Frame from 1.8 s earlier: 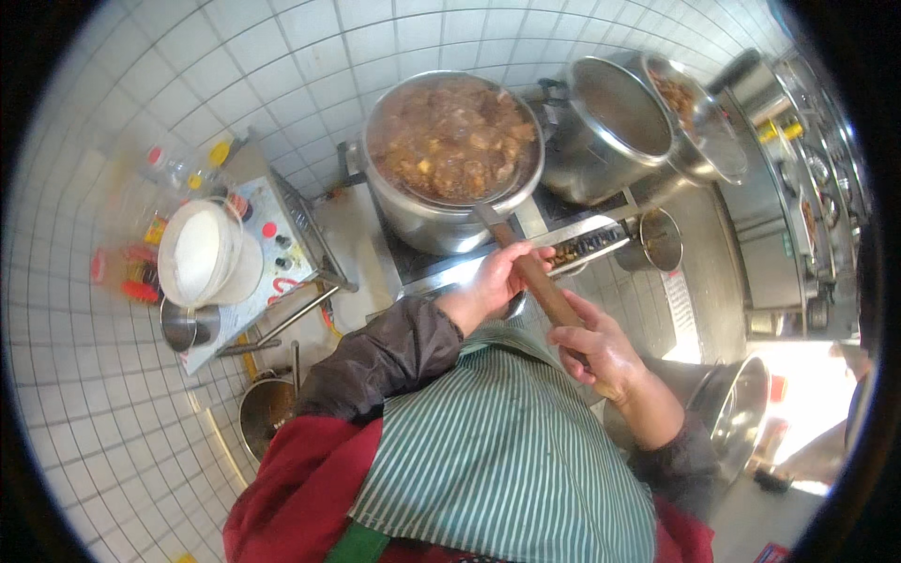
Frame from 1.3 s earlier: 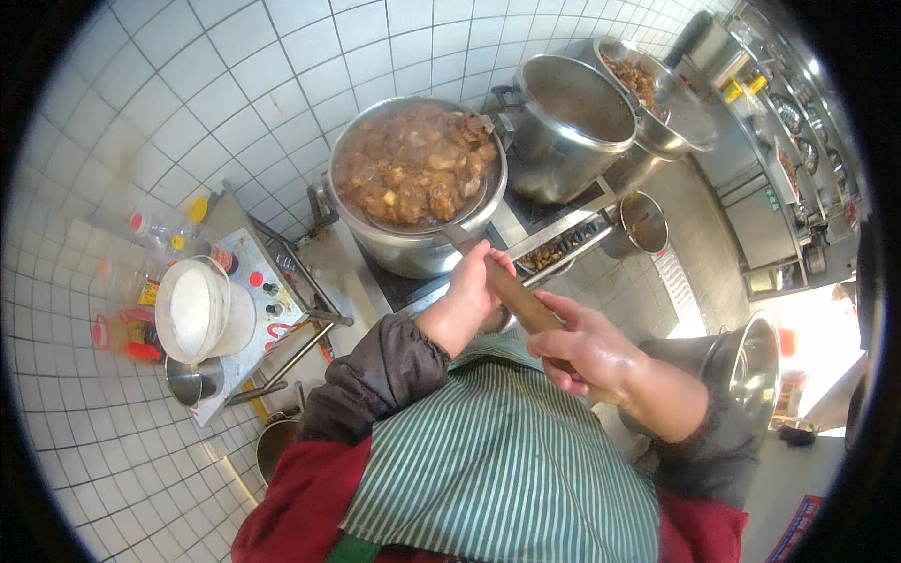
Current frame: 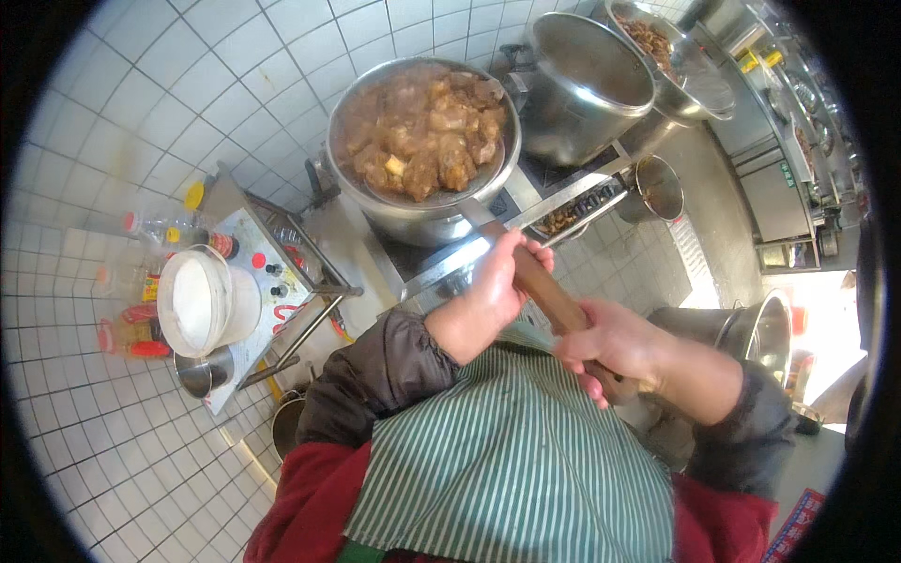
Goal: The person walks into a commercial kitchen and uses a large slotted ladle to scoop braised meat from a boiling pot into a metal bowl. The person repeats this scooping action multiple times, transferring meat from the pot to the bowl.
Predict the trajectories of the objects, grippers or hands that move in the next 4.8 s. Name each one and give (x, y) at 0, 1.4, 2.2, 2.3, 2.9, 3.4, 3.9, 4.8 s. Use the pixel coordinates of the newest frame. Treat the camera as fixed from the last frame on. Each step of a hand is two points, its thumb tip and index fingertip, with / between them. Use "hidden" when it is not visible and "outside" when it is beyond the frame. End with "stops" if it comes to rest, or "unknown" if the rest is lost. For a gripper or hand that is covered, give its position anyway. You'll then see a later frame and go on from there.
large mesh strainer ladle with wooden handle: (480, 220) (475, 216) (477, 215) (478, 215) (458, 227) (454, 241) (455, 235) (611, 290)
scoop of braised meat chunks: (422, 141) (428, 124) (423, 124) (417, 124) (415, 133) (414, 146) (386, 136) (655, 187)
left hand: (514, 229)/(526, 242) (503, 237)/(510, 257) (500, 233)/(507, 251) (503, 232)/(512, 251) (474, 229)/(471, 249) (466, 238)/(455, 261) (479, 236)/(474, 260) (593, 279)/(590, 299)
right hand: (561, 352)/(570, 346) (533, 351)/(533, 327) (540, 339)/(538, 319) (544, 335)/(542, 315) (535, 350)/(540, 338) (530, 373)/(535, 361) (539, 380)/(556, 363) (619, 419)/(619, 411)

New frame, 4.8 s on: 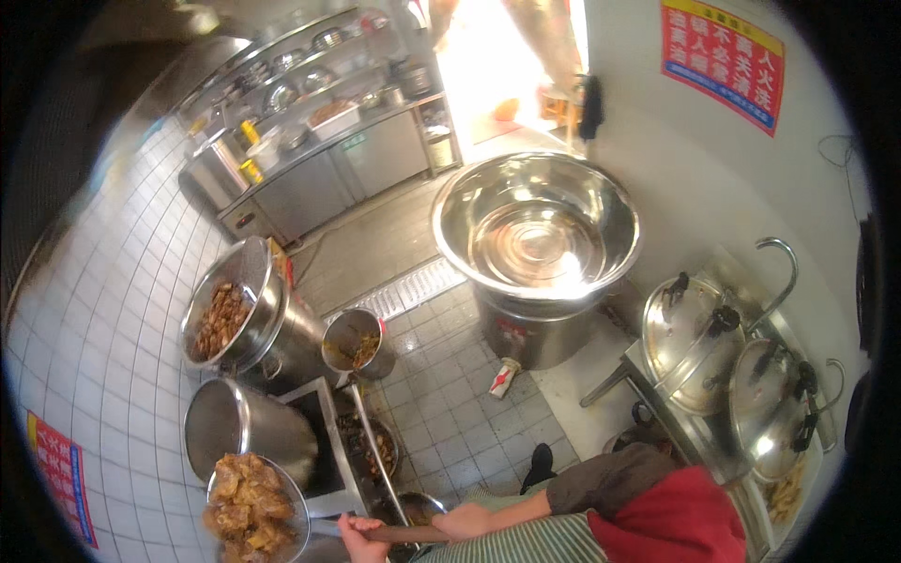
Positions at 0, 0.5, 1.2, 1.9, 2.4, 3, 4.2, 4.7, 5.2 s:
large mesh strainer ladle with wooden handle: (327, 528) (461, 332) (524, 274) (469, 311) (378, 461) (283, 535) (230, 552) (262, 557) (260, 542)
scoop of braised meat chunks: (249, 508) (392, 272) (561, 246) (564, 256) stops
left hand: (343, 512)/(351, 523) (480, 338)/(480, 355) (535, 292)/(531, 298) (479, 319)/(490, 332) (402, 444)/(414, 449) (299, 508)/(306, 507) outside (269, 546)/(273, 534) (260, 525)/(260, 523)
right hand: (445, 537)/(447, 528) (543, 440)/(556, 422) (553, 349)/(552, 354) (541, 410)/(554, 397) (500, 460)/(493, 439) (343, 519)/(333, 499) (162, 528)/(166, 523) (251, 557)/(248, 550) (235, 541)/(234, 534)

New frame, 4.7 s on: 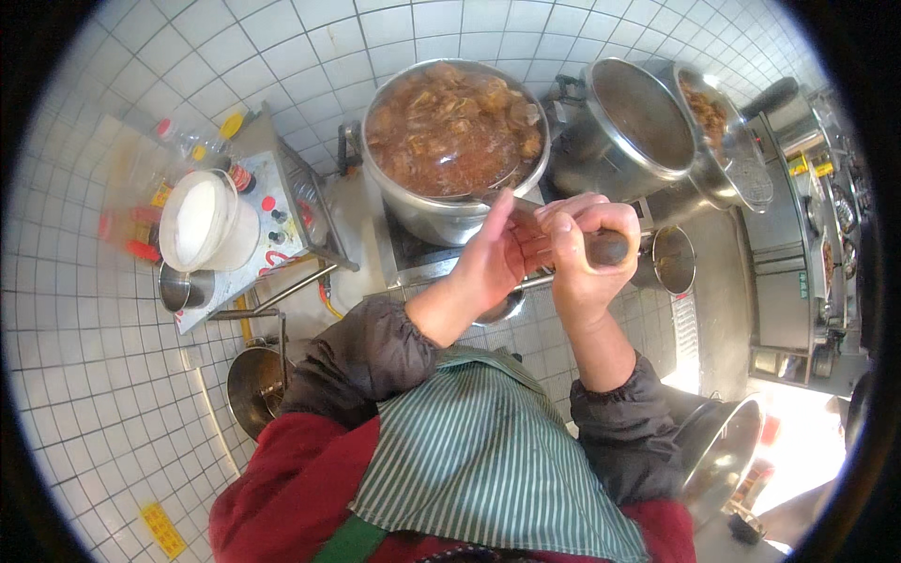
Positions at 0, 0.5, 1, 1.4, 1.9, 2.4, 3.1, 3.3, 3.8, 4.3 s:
large mesh strainer ladle with wooden handle: (512, 205) (507, 175) (493, 211) (491, 219) (495, 227) (487, 216) (501, 223) (509, 218) (501, 228) (497, 223)
left hand: (511, 198)/(547, 218) (513, 159)/(525, 163) (513, 211)/(521, 230) (499, 237)/(504, 245) (515, 243)/(513, 257) (511, 209)/(509, 226) (522, 235)/(523, 249) (531, 216)/(535, 236) (526, 257)/(534, 273) (532, 263)/(538, 275)
right hand: (552, 218)/(580, 226) (537, 148)/(559, 155) (505, 281)/(518, 274) (467, 343)/(486, 342) (500, 355)/(512, 357) (500, 290)/(509, 292) (519, 343)/(535, 345) (538, 304)/(553, 305) (538, 373)/(550, 373) (547, 378)/(554, 367)

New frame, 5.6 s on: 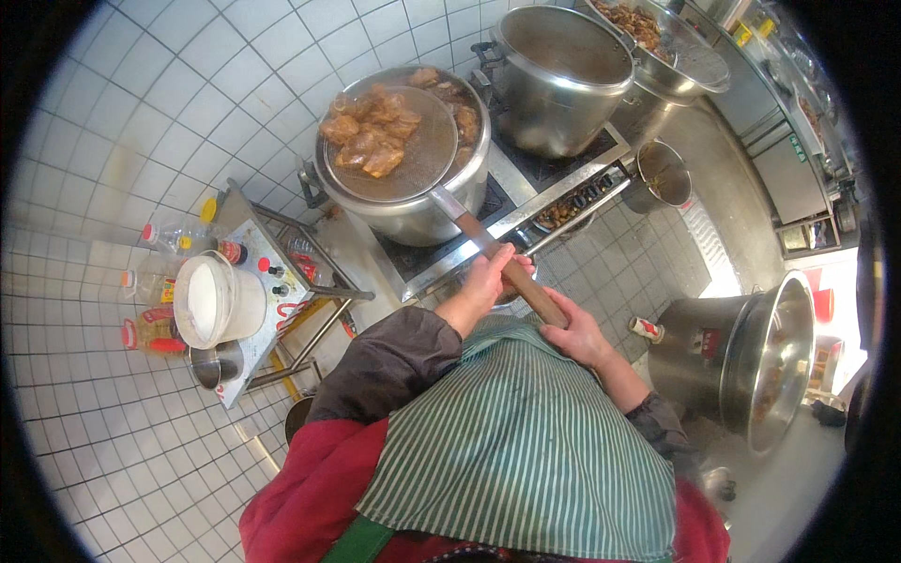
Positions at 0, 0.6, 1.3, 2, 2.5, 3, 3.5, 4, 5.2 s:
large mesh strainer ladle with wooden handle: (450, 205) (449, 205) (453, 214) (599, 229) (733, 307) (779, 387) (766, 337) (624, 263) (393, 68)
scoop of braised meat chunks: (370, 131) (369, 132) (374, 122) (534, 108) (730, 184) (774, 341) (775, 391) (775, 391) hidden
left hand: (509, 246)/(515, 250) (509, 247)/(515, 253) (475, 222)/(476, 237) (600, 245)/(596, 261) (721, 330)/(715, 340) (757, 402)/(753, 402) (749, 362)/(746, 371) (650, 285)/(652, 305) (411, 80)/(456, 89)
right hand: (544, 331)/(547, 289) (543, 332)/(546, 289) (514, 339)/(524, 329) (618, 360)/(624, 351) (682, 432)/(685, 427) (712, 468)/(706, 464) (699, 452)/(697, 443) (661, 404)/(668, 383) (417, 299)/(411, 276)

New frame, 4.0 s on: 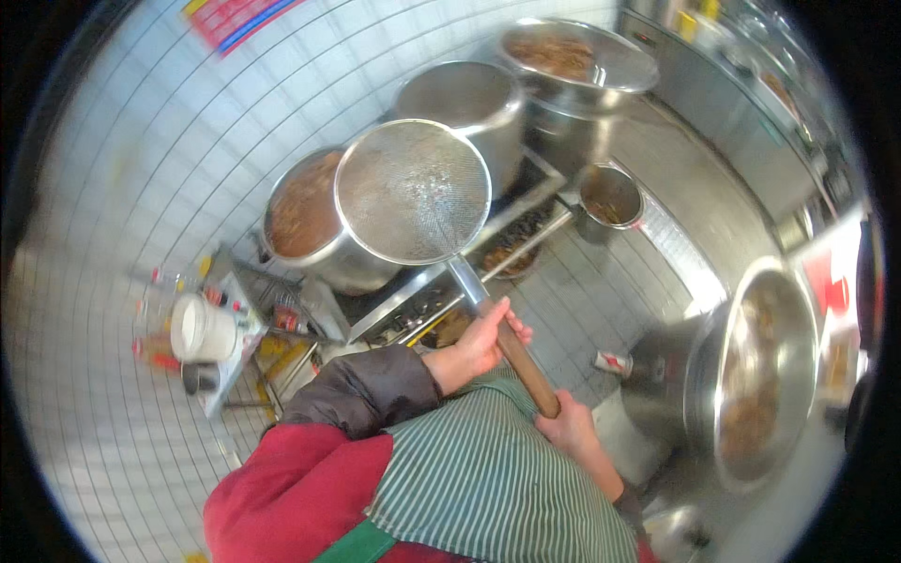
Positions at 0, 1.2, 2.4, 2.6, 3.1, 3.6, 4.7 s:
large mesh strainer ladle with wooden handle: (466, 279) (264, 171) (294, 190) (296, 194) (273, 185) (294, 195) (333, 159)
left hand: (502, 297)/(508, 316) (288, 171)/(307, 173) (327, 208)/(317, 206) (327, 217)/(316, 214) (321, 208)/(307, 202) (333, 184)/(323, 185) (377, 137)/(377, 132)
right hand: (535, 418)/(551, 398) (246, 289)/(241, 277) (288, 299)/(288, 287) (291, 311)/(289, 300) (248, 306)/(253, 291) (269, 257)/(269, 249) (309, 75)/(317, 82)

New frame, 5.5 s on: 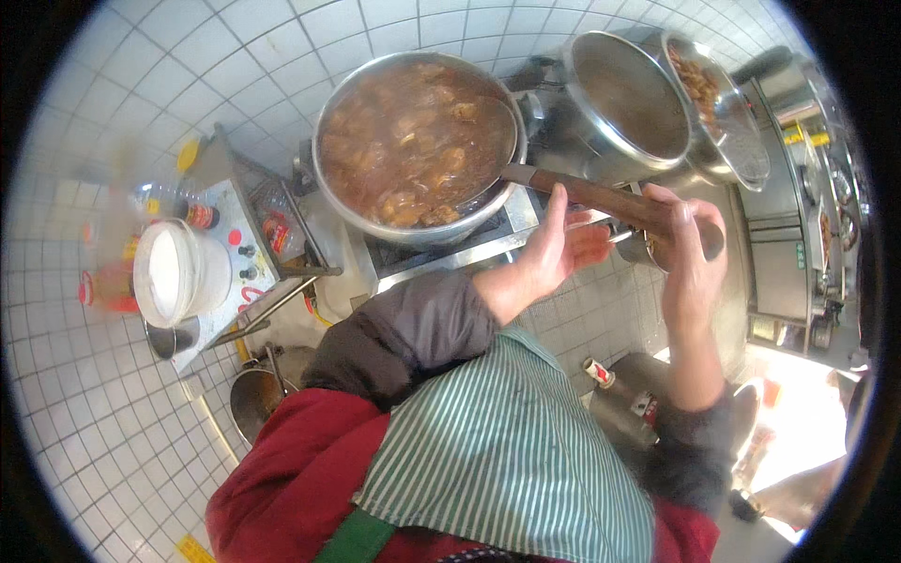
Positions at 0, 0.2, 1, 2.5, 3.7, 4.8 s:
large mesh strainer ladle with wooden handle: (538, 179) (515, 178) (494, 202) (476, 244) stops
left hand: (574, 196)/(587, 215) (556, 168)/(568, 177) (533, 212)/(533, 217) (514, 268)/(518, 282) (506, 257)/(508, 275) (508, 259)/(511, 274)
right hand: (683, 209)/(683, 202) (659, 243)/(667, 213) (588, 319)/(592, 291) (545, 409)/(540, 375) (533, 390)/(544, 367) (534, 388)/(542, 362)

